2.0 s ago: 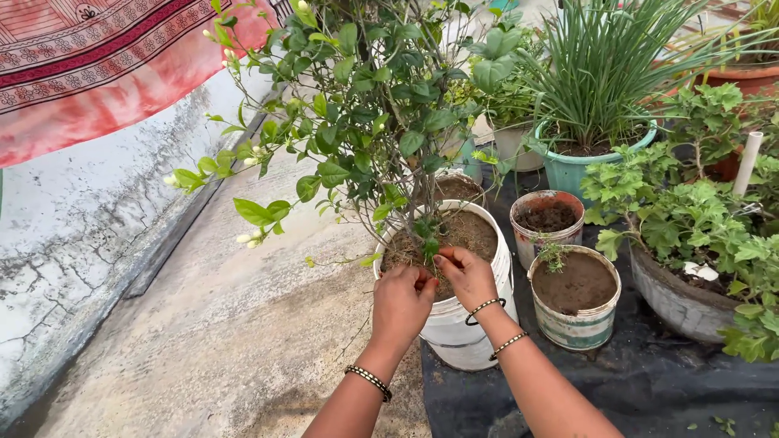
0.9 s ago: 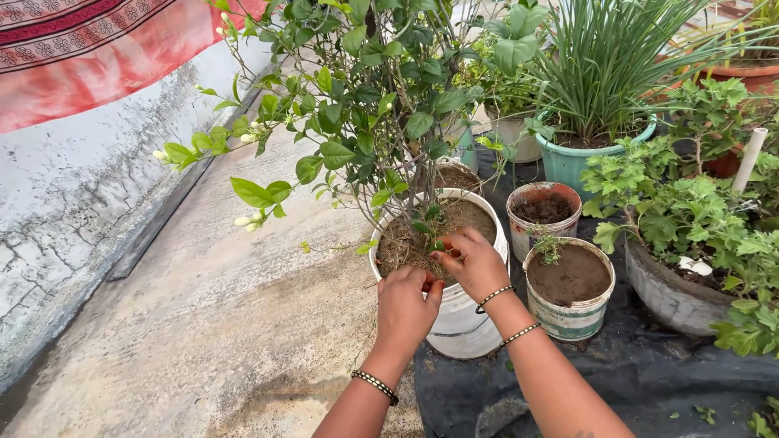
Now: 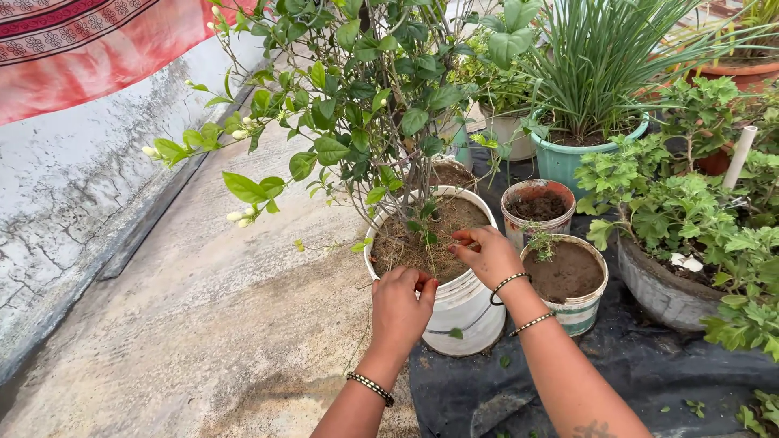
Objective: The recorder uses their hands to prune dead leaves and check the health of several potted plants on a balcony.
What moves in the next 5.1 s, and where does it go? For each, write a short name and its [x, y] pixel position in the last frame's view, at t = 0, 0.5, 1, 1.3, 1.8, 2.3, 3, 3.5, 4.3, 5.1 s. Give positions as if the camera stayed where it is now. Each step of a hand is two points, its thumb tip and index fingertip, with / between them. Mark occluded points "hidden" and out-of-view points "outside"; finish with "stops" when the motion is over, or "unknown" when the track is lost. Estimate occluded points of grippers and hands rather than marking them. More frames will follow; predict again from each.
thin jasmine stem: [430, 253] [430, 251] [429, 255] [426, 243] [449, 231] [446, 236] [443, 234] [440, 240] [448, 232] [445, 233]
left hand: [434, 282]/[426, 285] [434, 281]/[426, 285] [433, 284]/[425, 289] [439, 280]/[425, 283] [451, 235]/[443, 243] [439, 240]/[437, 239] [435, 236]/[431, 238] [427, 250]/[425, 254] [438, 233]/[441, 236] [435, 228]/[436, 238]
right hand: [453, 250]/[458, 238] [432, 236]/[430, 227] [453, 247]/[454, 240] [458, 241]/[458, 237] [456, 245]/[456, 235] [453, 245]/[452, 236] [452, 244]/[452, 236] [457, 243]/[456, 234] stops

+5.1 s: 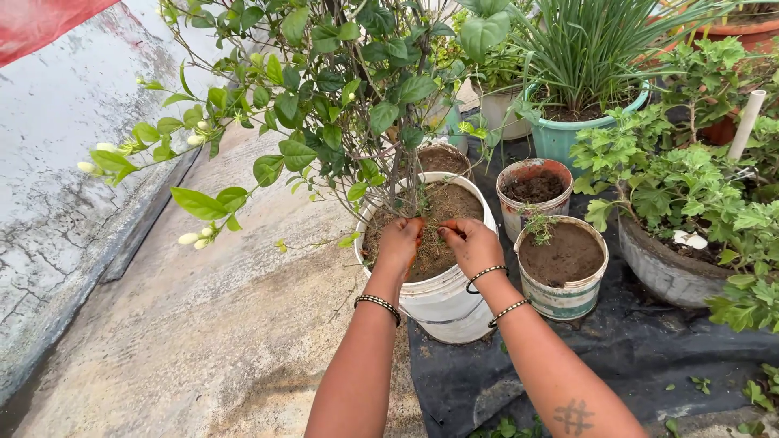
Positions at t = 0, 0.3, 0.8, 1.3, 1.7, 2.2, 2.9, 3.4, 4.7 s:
broad dark green leaf: hidden hidden hidden hidden hidden hidden hidden [424, 129] [423, 199]
left hand: [421, 220]/[423, 230] [428, 224]/[427, 236] [421, 223]/[425, 231] [423, 222]/[423, 223] [430, 226]/[425, 221] [432, 227]/[417, 215] [409, 227]/[397, 207] [390, 219]/[390, 210] [408, 196]/[409, 203]
right hand: [444, 231]/[445, 225] [447, 223]/[449, 219] [456, 248]/[453, 241] [435, 222]/[434, 212] [443, 214]/[444, 209] [468, 262]/[470, 252] [451, 191]/[452, 184] [406, 152]/[410, 169] [416, 221]/[416, 231]

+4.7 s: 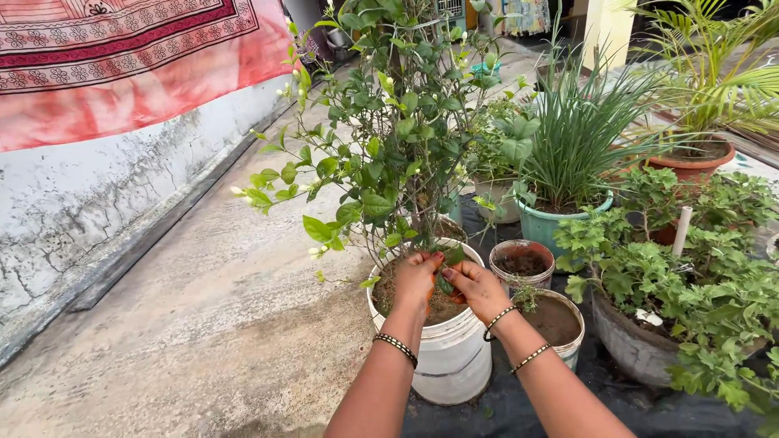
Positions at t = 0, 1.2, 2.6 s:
right hand: [446, 273]/[443, 282] [451, 271]/[450, 264] [446, 273]/[448, 266]

